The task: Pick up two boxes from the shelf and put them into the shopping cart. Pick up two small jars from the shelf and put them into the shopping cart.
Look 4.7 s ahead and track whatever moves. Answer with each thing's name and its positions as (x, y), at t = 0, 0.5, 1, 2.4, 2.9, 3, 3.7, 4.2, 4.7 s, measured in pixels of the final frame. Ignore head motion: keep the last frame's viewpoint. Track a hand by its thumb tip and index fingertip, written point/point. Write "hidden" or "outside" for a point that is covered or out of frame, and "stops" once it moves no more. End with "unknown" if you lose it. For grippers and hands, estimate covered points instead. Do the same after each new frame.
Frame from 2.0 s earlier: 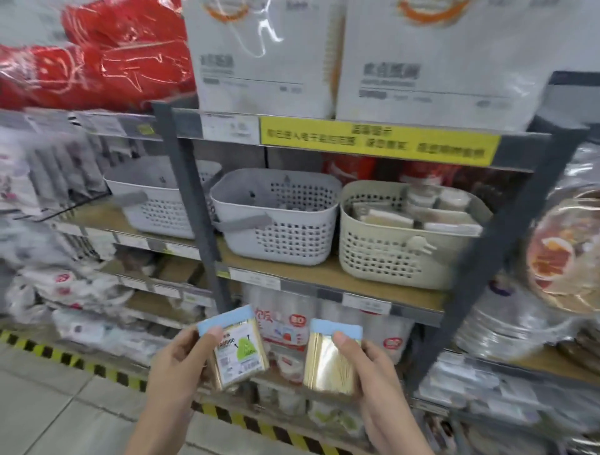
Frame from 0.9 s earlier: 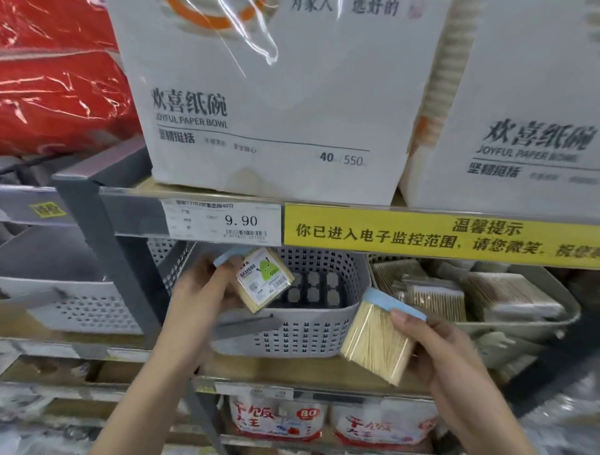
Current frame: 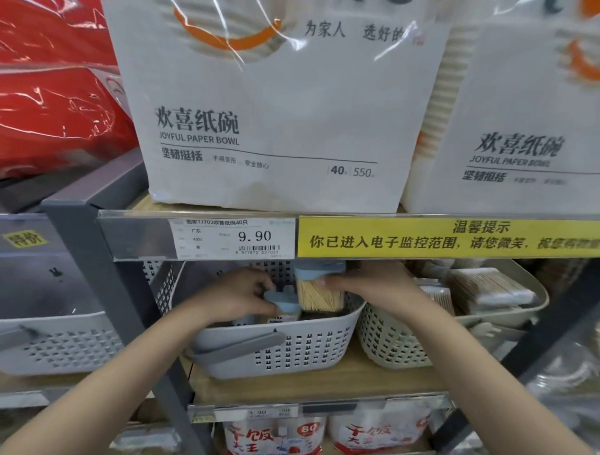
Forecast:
blue-lidded clear toothpick box: (320, 286) (334, 286) (313, 310) (308, 317) hidden hidden hidden hidden hidden
left hand: (280, 314)/(276, 302) (297, 314)/(300, 306) (289, 313)/(296, 310) (278, 297)/(275, 304) (404, 371)/(412, 340) (475, 423)/(483, 389) outside outside outside
right hand: (314, 279)/(323, 246) (329, 286)/(334, 249) (321, 317)/(310, 306) (333, 295)/(326, 282) (485, 421)/(478, 397) outside outside outside outside

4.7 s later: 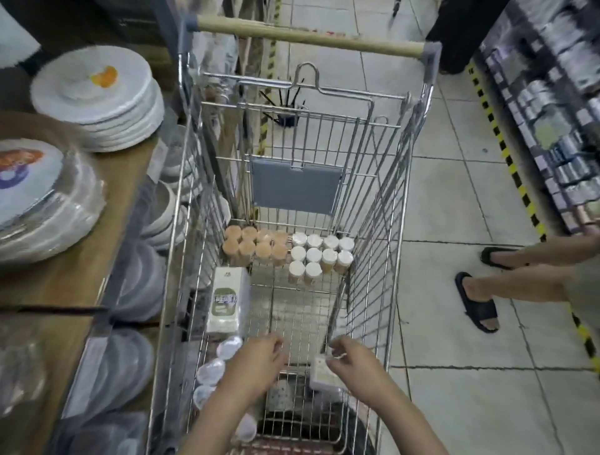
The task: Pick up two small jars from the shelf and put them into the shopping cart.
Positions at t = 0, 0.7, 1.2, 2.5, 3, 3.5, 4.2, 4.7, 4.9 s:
white-lidded toothpick jar: (296, 272) (296, 272) (296, 273) outside hidden hidden hidden hidden hidden
white-lidded toothpick jar: (313, 273) (313, 273) (312, 275) outside hidden hidden hidden hidden hidden
left hand: (284, 344)/(285, 335) (296, 283)/(288, 270) (301, 279)/(296, 267) outside unknown
right hand: (325, 352)/(325, 338) (308, 284)/(319, 271) (303, 279)/(310, 267) outside unknown

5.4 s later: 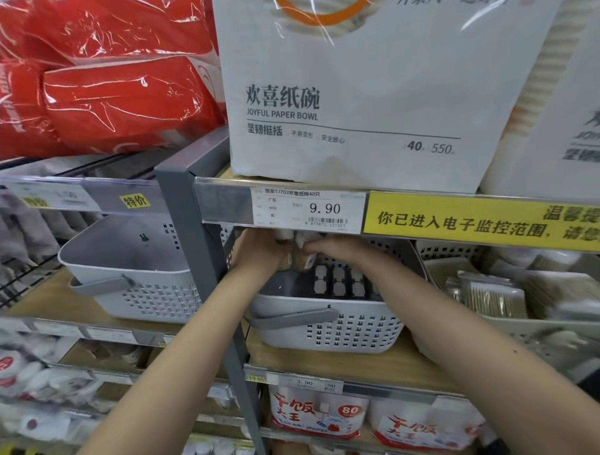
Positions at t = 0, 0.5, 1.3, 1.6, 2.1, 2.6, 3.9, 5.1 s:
white-lidded toothpick jar: (284, 249) (287, 265) (282, 284) (283, 284) (284, 285) (285, 286) hidden hidden
white-lidded toothpick jar: (305, 250) (302, 274) (302, 284) (301, 284) (301, 283) (302, 282) hidden hidden
left hand: (291, 243)/(281, 231) (277, 269)/(271, 251) (280, 277)/(275, 264) (280, 270)/(280, 268) (278, 282)/(278, 269) (285, 278)/(278, 268) outside outside
right hand: (301, 250)/(303, 236) (305, 283)/(299, 265) (306, 293)/(300, 268) (307, 294)/(300, 271) (307, 294)/(303, 273) (314, 281)/(317, 264) outside outside

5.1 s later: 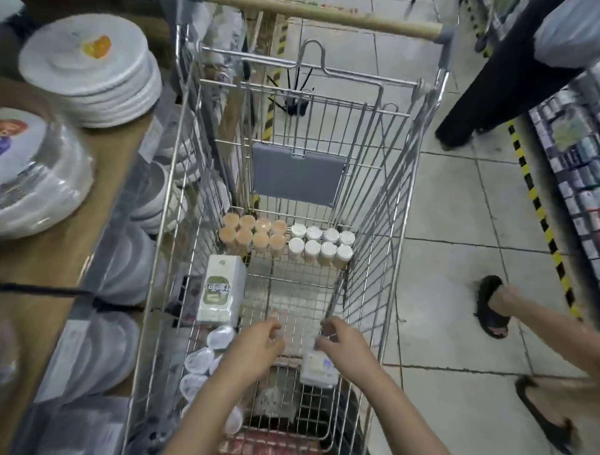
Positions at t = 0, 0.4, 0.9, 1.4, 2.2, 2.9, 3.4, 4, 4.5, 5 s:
white-lidded toothpick jar: (296, 250) (296, 250) (297, 247) (295, 256) (229, 383) hidden hidden hidden hidden hidden
white-lidded toothpick jar: (312, 251) (312, 251) (311, 249) (310, 255) (318, 385) outside hidden hidden hidden hidden
left hand: (285, 335)/(284, 317) (286, 280)/(284, 275) (294, 254)/(292, 237) (296, 259)/(291, 241) (226, 386)/(213, 362) unknown
right hand: (316, 335)/(319, 318) (310, 272)/(315, 259) (307, 269)/(320, 247) (309, 261)/(313, 242) (317, 410)/(329, 351) outside unknown

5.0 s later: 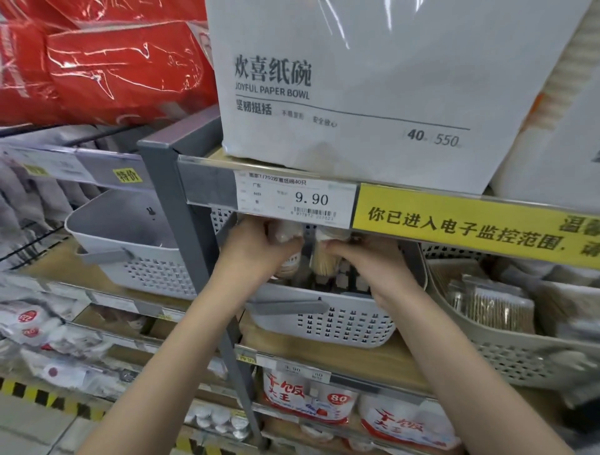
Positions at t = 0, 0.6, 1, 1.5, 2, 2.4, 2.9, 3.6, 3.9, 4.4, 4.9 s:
white-lidded toothpick jar: (286, 249) (280, 267) (282, 265) (282, 263) (282, 261) (283, 262) hidden hidden hidden hidden hidden
white-lidded toothpick jar: (328, 250) (299, 269) (296, 275) (298, 271) (298, 269) (299, 269) hidden hidden hidden hidden hidden
left hand: (299, 236)/(285, 219) (269, 273)/(271, 257) (270, 274)/(273, 262) (276, 282)/(274, 272) (272, 278)/(270, 266) (283, 270)/(274, 262) (315, 268)/(313, 255) outside outside outside outside
right hand: (321, 243)/(329, 228) (295, 277)/(297, 256) (293, 280)/(306, 279) (300, 283)/(296, 263) (302, 284)/(297, 253) (301, 283)/(296, 258) (359, 277)/(362, 249) outside outside outside outside

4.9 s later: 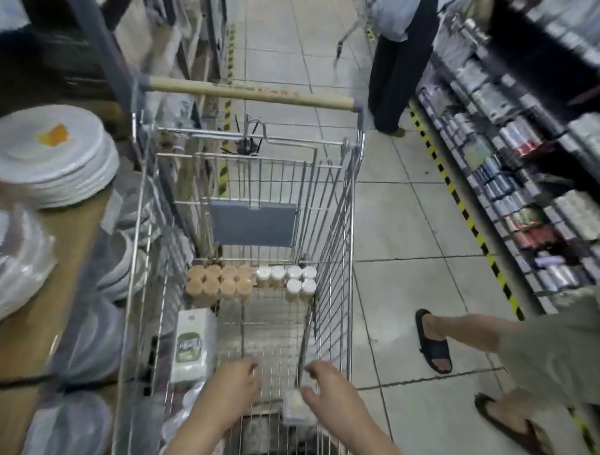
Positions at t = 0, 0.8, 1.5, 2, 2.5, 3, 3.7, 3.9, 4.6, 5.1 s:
white-lidded toothpick jar: (293, 290) (293, 290) (289, 291) (263, 297) (243, 310) (198, 453) hidden hidden hidden hidden
white-lidded toothpick jar: (307, 290) (307, 290) (307, 287) (300, 286) (285, 293) (274, 370) hidden hidden hidden hidden
left hand: (261, 367)/(263, 357) (291, 295)/(288, 286) (294, 295)/(289, 285) (271, 303)/(263, 291) (251, 314)/(240, 302) outside/(176, 452) unknown
right hand: (300, 377)/(301, 356) (303, 302)/(307, 293) (303, 296)/(310, 282) (291, 288)/(300, 282) (275, 296)/(289, 286) (274, 389)/(269, 358) unknown

